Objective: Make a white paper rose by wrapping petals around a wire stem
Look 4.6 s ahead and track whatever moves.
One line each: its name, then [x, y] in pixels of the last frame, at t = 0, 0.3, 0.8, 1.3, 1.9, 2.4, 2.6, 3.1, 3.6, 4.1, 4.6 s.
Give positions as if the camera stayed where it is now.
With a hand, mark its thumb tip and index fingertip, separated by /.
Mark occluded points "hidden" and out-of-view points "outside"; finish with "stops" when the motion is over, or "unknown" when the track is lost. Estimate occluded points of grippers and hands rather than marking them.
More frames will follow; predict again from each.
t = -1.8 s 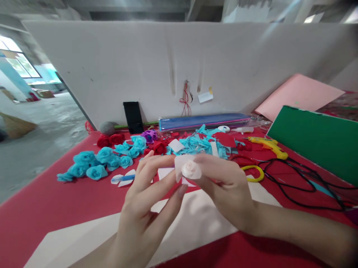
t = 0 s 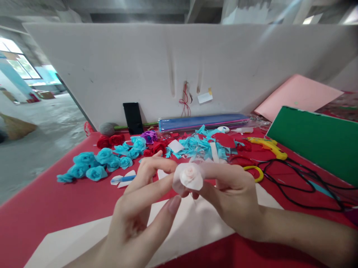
white paper rose on wire stem: [190, 176] [186, 176] [184, 171] [181, 179] [178, 175] [179, 177] [175, 177] [169, 181] [171, 176] [174, 171] [177, 165]
left hand: [175, 194]/[200, 185] [178, 189]/[194, 169] [170, 180]/[174, 160] [183, 191]/[177, 175] [178, 177]/[171, 162] [179, 179]/[174, 172] [176, 177]/[173, 167] [174, 182]/[177, 164] [177, 176]/[174, 166] [178, 170]/[171, 158] [167, 172]/[171, 166]
right hand: [188, 185]/[180, 189] [185, 182]/[180, 190] [182, 184]/[180, 194] [183, 193]/[179, 200] [178, 208]/[182, 201] [182, 183]/[180, 199] [186, 183]/[181, 193] [185, 181]/[183, 189] [181, 190]/[181, 184] [186, 180]/[186, 178] [189, 174]/[184, 189]

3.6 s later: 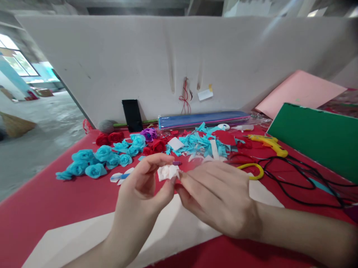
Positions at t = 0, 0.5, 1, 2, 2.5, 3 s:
white paper rose on wire stem: [170, 173] [173, 167] [177, 161] [179, 172] [180, 177] [182, 174]
left hand: [176, 173]/[173, 162] [178, 167]/[170, 154] [166, 169]/[170, 161] [173, 181]/[170, 190] [180, 184]/[177, 194] [177, 183]/[175, 189]
right hand: [181, 187]/[181, 181] [185, 176]/[185, 174] [188, 171]/[184, 185] [193, 182]/[194, 194] [190, 188]/[187, 187] [194, 184]/[194, 190]

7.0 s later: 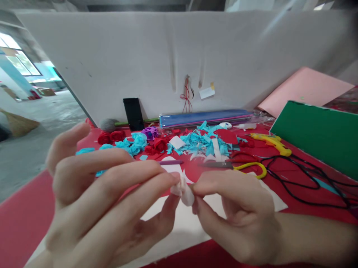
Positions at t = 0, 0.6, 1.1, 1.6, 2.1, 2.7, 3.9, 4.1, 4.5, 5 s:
white paper rose on wire stem: [184, 191] [183, 185] [182, 188] [184, 193] [185, 201] [188, 202] [181, 208] [183, 213] [183, 206] [184, 204]
right hand: [197, 197]/[197, 209] [195, 199]/[203, 213] [200, 196]/[192, 201] [198, 184]/[183, 187] [202, 184]/[192, 190] [201, 190]/[191, 193] [199, 194]/[196, 202] [198, 196]/[193, 199] [205, 197]/[206, 202] [204, 201]/[202, 205]

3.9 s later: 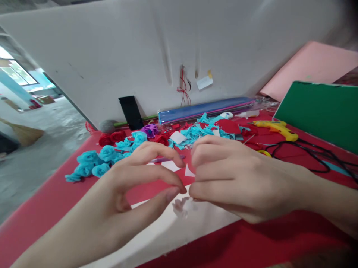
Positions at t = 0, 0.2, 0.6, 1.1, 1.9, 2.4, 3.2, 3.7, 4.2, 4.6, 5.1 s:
white paper rose on wire stem: [182, 205] [183, 210] [183, 203] [184, 201] [185, 201] [182, 197] [183, 193] [180, 185] [183, 190] [184, 191] [180, 197]
left hand: [173, 186]/[185, 199] [175, 192]/[186, 206] [165, 189]/[174, 208] [165, 195]/[181, 205] [177, 195]/[180, 208] [175, 191]/[178, 200] [176, 186]/[175, 203] [170, 186]/[179, 183] unknown
right hand: [200, 189]/[198, 197] [198, 192]/[194, 195] [205, 193]/[208, 197] [205, 198]/[204, 201] [206, 188]/[204, 195] [200, 190]/[196, 194] [201, 186]/[197, 204] [200, 180]/[205, 204] [201, 185]/[196, 206] [197, 190]/[196, 199] [200, 185]/[200, 196]

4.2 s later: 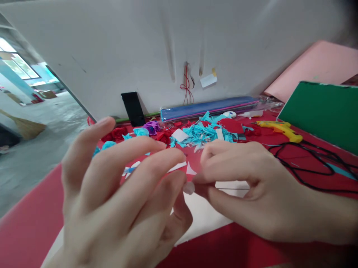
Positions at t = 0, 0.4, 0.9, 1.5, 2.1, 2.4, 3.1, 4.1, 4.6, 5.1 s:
white paper rose on wire stem: [188, 188] [189, 189] [187, 194] [191, 213] [192, 211] [189, 196] [187, 193] [187, 181] [186, 191] [181, 160]
right hand: [207, 182]/[202, 204] [203, 188]/[201, 197] [209, 183]/[206, 194] [214, 194]/[213, 198] [213, 178]/[213, 196] [202, 181]/[206, 190] [194, 180]/[193, 188] [198, 177]/[199, 185] [202, 184]/[203, 202] [187, 166]/[205, 195]

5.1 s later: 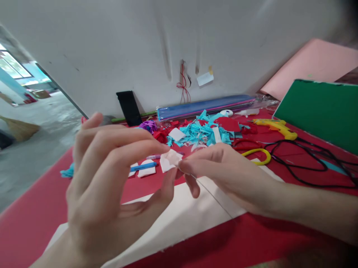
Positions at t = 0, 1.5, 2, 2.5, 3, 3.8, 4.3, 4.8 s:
white paper rose on wire stem: [173, 159] [177, 183] [179, 184] [173, 182] [184, 203] [188, 218] [188, 200] [194, 195]
right hand: [180, 165]/[197, 194] [186, 191]/[198, 209] [193, 192]/[206, 209] [189, 186]/[195, 194] [194, 174]/[190, 186] [193, 192]/[188, 205] [195, 180]/[189, 192] [195, 179]/[193, 190]

